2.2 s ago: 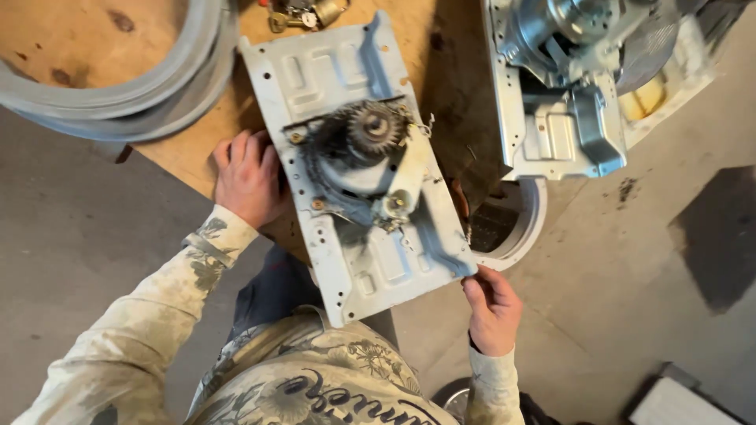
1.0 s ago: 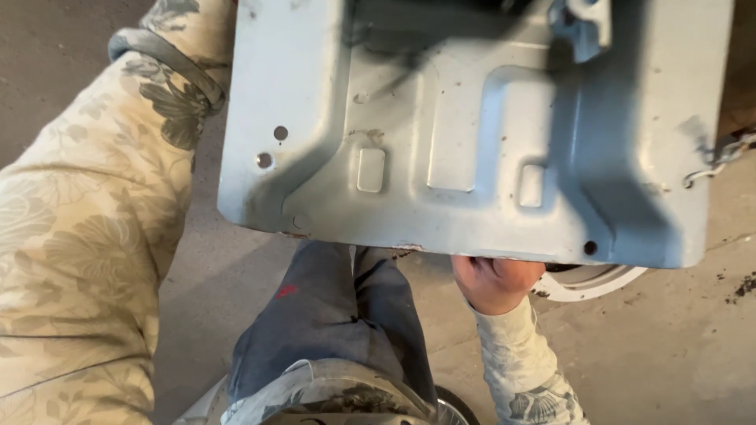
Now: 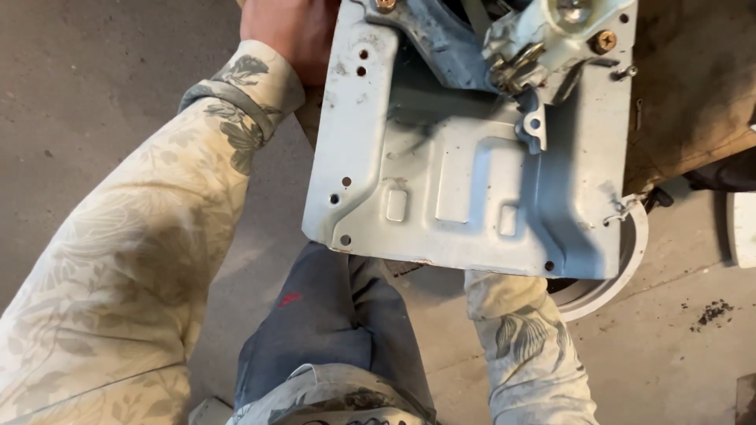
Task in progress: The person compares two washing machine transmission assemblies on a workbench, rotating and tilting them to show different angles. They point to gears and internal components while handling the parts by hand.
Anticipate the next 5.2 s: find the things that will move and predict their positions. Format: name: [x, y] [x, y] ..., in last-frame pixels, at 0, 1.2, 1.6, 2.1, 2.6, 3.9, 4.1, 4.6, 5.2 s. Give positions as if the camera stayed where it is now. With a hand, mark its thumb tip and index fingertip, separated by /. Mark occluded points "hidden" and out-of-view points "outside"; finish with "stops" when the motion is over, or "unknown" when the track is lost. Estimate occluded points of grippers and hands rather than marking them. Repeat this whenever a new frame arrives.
worn gray transmission assembly with exposed gear: [484, 53] [440, 62] [460, 74] [483, 76] [486, 86] [514, 52] [515, 61] [515, 65] [507, 13]
left hand: [346, 30]/[327, 8] [335, 5]/outside [348, 33]/outside [368, 50]/outside [368, 44]/outside [383, 310]/[331, 164] [381, 310]/[336, 155] [351, 372]/[352, 154] [351, 333]/[361, 108]
right hand: [452, 214]/[465, 190] [605, 266]/[619, 239] [645, 264]/[649, 231] [621, 181]/[607, 144] [671, 273]/[647, 244] [539, 217]/[693, 130] [555, 215]/[661, 143] [597, 254]/[649, 152] [603, 245]/[666, 99]

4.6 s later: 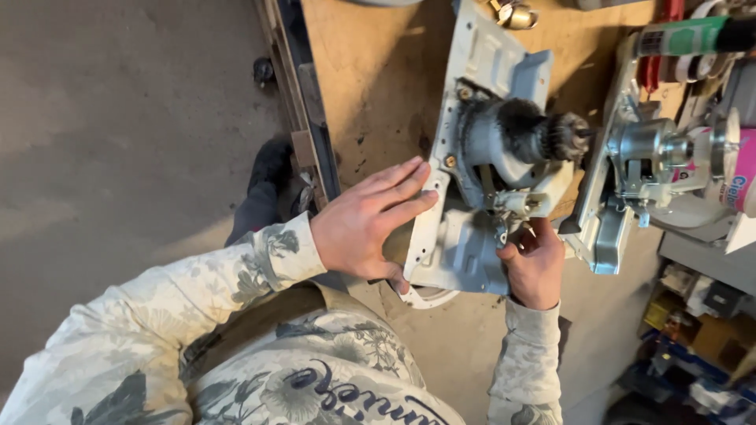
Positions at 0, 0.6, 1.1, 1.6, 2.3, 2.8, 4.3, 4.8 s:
worn gray transmission assembly with exposed gear: [490, 163] [498, 147] [511, 153] [505, 177] [512, 197] [503, 162] [476, 145] [505, 154]
left hand: [406, 292]/[434, 190] [413, 272]/[439, 170] [417, 255]/[445, 159] [432, 255]/[455, 156] [427, 268]/[457, 171] [444, 254]/[427, 155] [487, 220]/[535, 122] [477, 206]/[525, 116]
right hand: [501, 247]/[518, 205] [515, 242]/[532, 188] [527, 233]/[539, 214] [541, 220]/[550, 193] [548, 254]/[551, 207] [545, 265]/[526, 220] [393, 273]/[410, 233] unknown

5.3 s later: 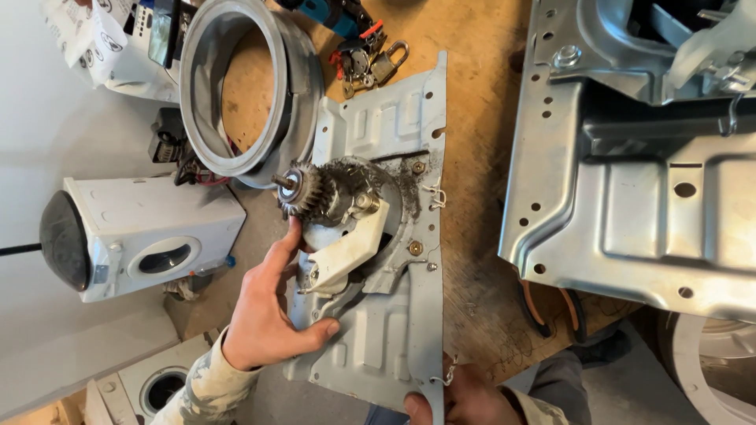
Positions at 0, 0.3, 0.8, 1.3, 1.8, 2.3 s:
worn gray transmission assembly with exposed gear: [371, 238] [366, 233] [365, 230] [366, 222] [372, 220] [380, 225]
left hand: [332, 320]/[298, 216] [329, 321]/[295, 215] [347, 327]/[295, 208] [352, 335]/[292, 196] [342, 312]/[297, 195] [350, 312]/[311, 198]
right hand: [421, 399]/[422, 343] [414, 402]/[415, 351] [410, 389]/[393, 344] [401, 398]/[393, 347] [403, 393]/[397, 357] [415, 383]/[414, 349]

